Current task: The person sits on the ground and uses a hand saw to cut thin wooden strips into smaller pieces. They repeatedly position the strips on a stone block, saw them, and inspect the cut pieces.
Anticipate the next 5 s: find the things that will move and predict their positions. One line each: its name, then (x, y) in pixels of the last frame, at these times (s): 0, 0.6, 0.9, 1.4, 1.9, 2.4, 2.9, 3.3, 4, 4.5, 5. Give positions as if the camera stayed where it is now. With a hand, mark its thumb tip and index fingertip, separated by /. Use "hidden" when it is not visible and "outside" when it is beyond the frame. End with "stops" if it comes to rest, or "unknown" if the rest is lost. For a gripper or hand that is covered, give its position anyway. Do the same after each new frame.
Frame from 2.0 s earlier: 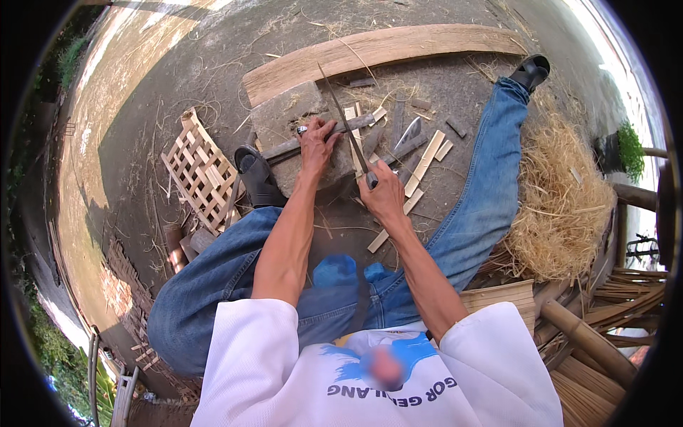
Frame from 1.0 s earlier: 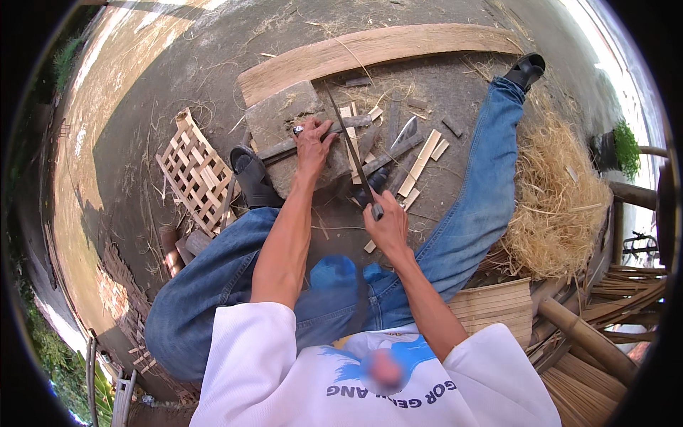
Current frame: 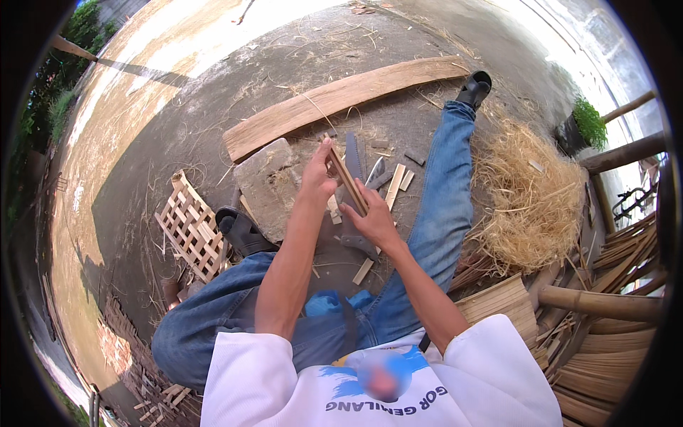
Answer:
shorter bamboo strip with dark back: (347, 179) (383, 192) (378, 193) (386, 183) (387, 182) (399, 183) (351, 150) (297, 157) (300, 164) stops
longer pale bamboo strip: hidden hidden hidden hidden hidden (235, 236) (205, 186) (274, 164) (294, 167) (298, 166) (300, 171)
left hand: (324, 138)/(329, 144) (326, 161)/(330, 162) (321, 165)/(315, 158) (302, 106)/(299, 108) (157, 178)/(161, 175) (238, 264)/(229, 263) (208, 236)/(217, 232) (258, 211)/(265, 209) (277, 222)/(279, 215) (286, 224)/(283, 213) (286, 225)/(280, 212)
right hand: (345, 206)/(356, 184) (388, 195)/(384, 203) (370, 215)/(380, 212) (371, 204)/(383, 197) (390, 195)/(400, 196) (420, 180)/(415, 188) (360, 165)/(354, 168) (297, 177)/(303, 177) stops

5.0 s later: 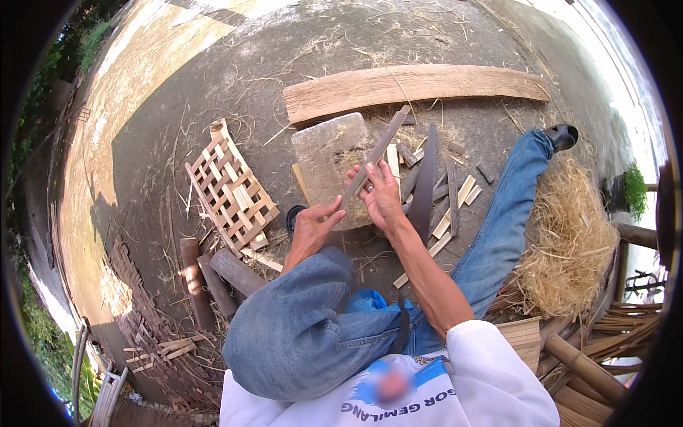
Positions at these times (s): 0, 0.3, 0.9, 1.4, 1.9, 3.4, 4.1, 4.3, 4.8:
shorter bamboo strip with dark back: (376, 154) (379, 158) (385, 161) (385, 162) (386, 163) (392, 173) (392, 172) (392, 177) (455, 189)
longer pale bamboo strip: (371, 158) (376, 160) (382, 164) (382, 165) (383, 166) (387, 172) (386, 173) (387, 170) (353, 157)
left hand: (344, 215)/(339, 198) (345, 212)/(342, 200) (351, 196)/(350, 200) (351, 201)/(353, 213) (353, 200)/(352, 214) (351, 205)/(342, 200) (348, 200)/(334, 207) (348, 197)/(333, 207) (319, 189)/(314, 211)
right hand: (368, 168)/(371, 158) (370, 168)/(379, 160) (371, 170)/(383, 163) (371, 174)/(382, 166) (372, 175)/(382, 167) (373, 178)/(386, 175) (373, 175)/(380, 173) (380, 177)/(380, 175) (443, 191)/(441, 188)

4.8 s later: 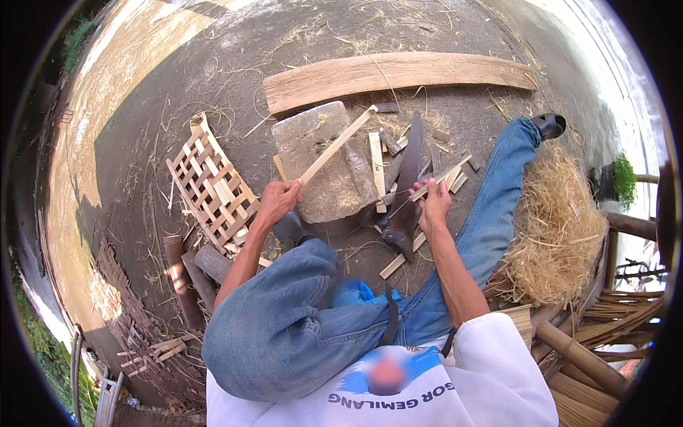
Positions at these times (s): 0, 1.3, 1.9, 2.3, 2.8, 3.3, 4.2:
hand saw: (407, 190) (407, 190) (407, 190) (407, 190) (407, 190) (403, 185) (397, 180)
shorter bamboo strip with dark back: (441, 177) (361, 154) (358, 149) (357, 150) (369, 157) (433, 191) (433, 191)
longer pale bamboo strip: (335, 146) (350, 154) (356, 153) (355, 155) (347, 152) (325, 159) (325, 148)
left hand: (301, 181)/(296, 203) (323, 194)/(318, 209) (326, 192)/(320, 205) (326, 193)/(317, 207) (319, 189)/(313, 208) (295, 190)/(287, 214) (293, 174)/(284, 193)
right hand: (428, 179)/(426, 176) (352, 164)/(367, 151) (348, 157)/(364, 146) (346, 158)/(365, 148) (365, 171)/(383, 155) (399, 219)/(412, 207) (424, 215)/(423, 206)

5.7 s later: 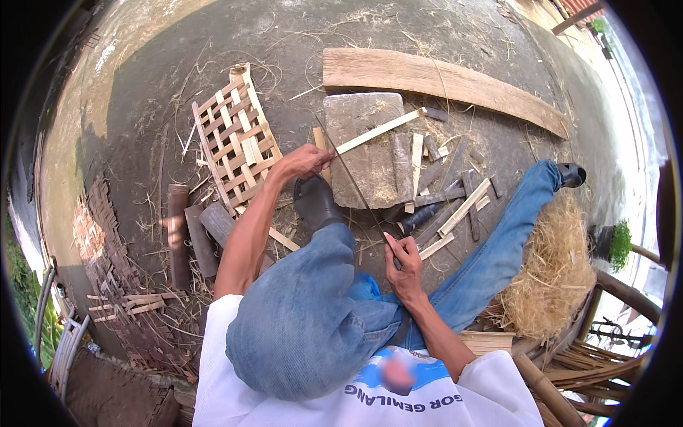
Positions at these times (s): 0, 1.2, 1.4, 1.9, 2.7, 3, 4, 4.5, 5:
hand saw: (361, 195) (361, 184) (369, 175) (369, 190) (453, 187) (456, 183) (456, 187) (477, 183) (376, 181)
longer pale bamboo strip: (374, 133) (374, 132) (373, 130) (371, 142) (363, 123) (361, 122) (366, 129) stops
left hand: (334, 151)/(320, 169) (335, 149)/(321, 170) (332, 150)/(324, 170) (334, 161)/(324, 160) (329, 165)/(326, 151) (326, 166)/(326, 159) (328, 163)/(323, 167) (328, 156)/(318, 162) (330, 153)/(321, 162)
right hand: (385, 246)/(384, 228) (384, 227)/(383, 212) (396, 231)/(398, 216) (396, 241)/(398, 228) (437, 210)/(443, 196) (434, 205)/(439, 200) (414, 230)/(431, 205) (455, 214)/(469, 211) (405, 230)/(407, 217)

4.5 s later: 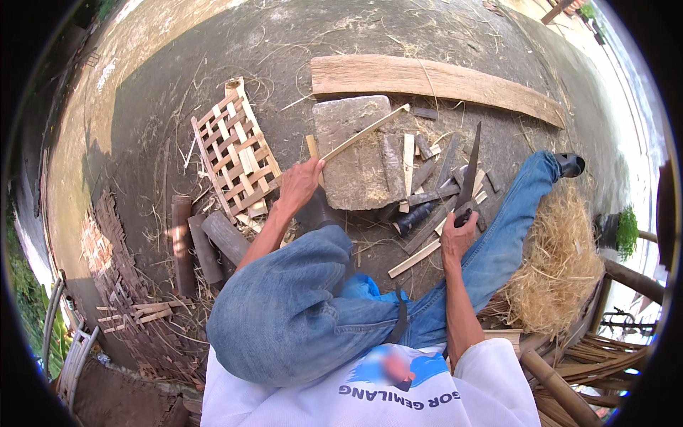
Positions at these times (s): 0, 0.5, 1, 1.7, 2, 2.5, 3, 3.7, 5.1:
hand saw: (470, 179) (365, 182) (359, 196) (362, 206) (361, 205) (358, 197) (357, 197) (356, 194) (381, 186)
right hand: (451, 212)/(466, 209) (397, 229)/(399, 216) (385, 241)/(385, 226) (383, 252)/(382, 230) (382, 254)/(381, 232) (384, 248)/(382, 228) (385, 245)/(382, 226) (385, 244)/(382, 225) (410, 242)/(412, 245)

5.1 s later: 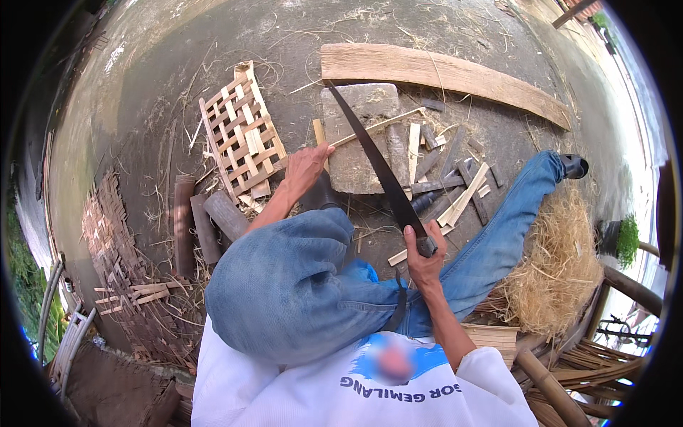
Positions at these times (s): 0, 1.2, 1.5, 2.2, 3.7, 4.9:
hand saw: (384, 173) (463, 176) stops
black-handled knife: (441, 179) (437, 195) (432, 219) (350, 156) (343, 165) (342, 163)
left hand: (331, 151)/(319, 155) (330, 159)/(322, 165) (327, 163)/(320, 169) stops
right hand: (411, 229)/(413, 232) (419, 208)/(419, 218) (429, 234)/(419, 238) (357, 191)/(368, 185) (353, 193)/(364, 181) (351, 193)/(362, 181)

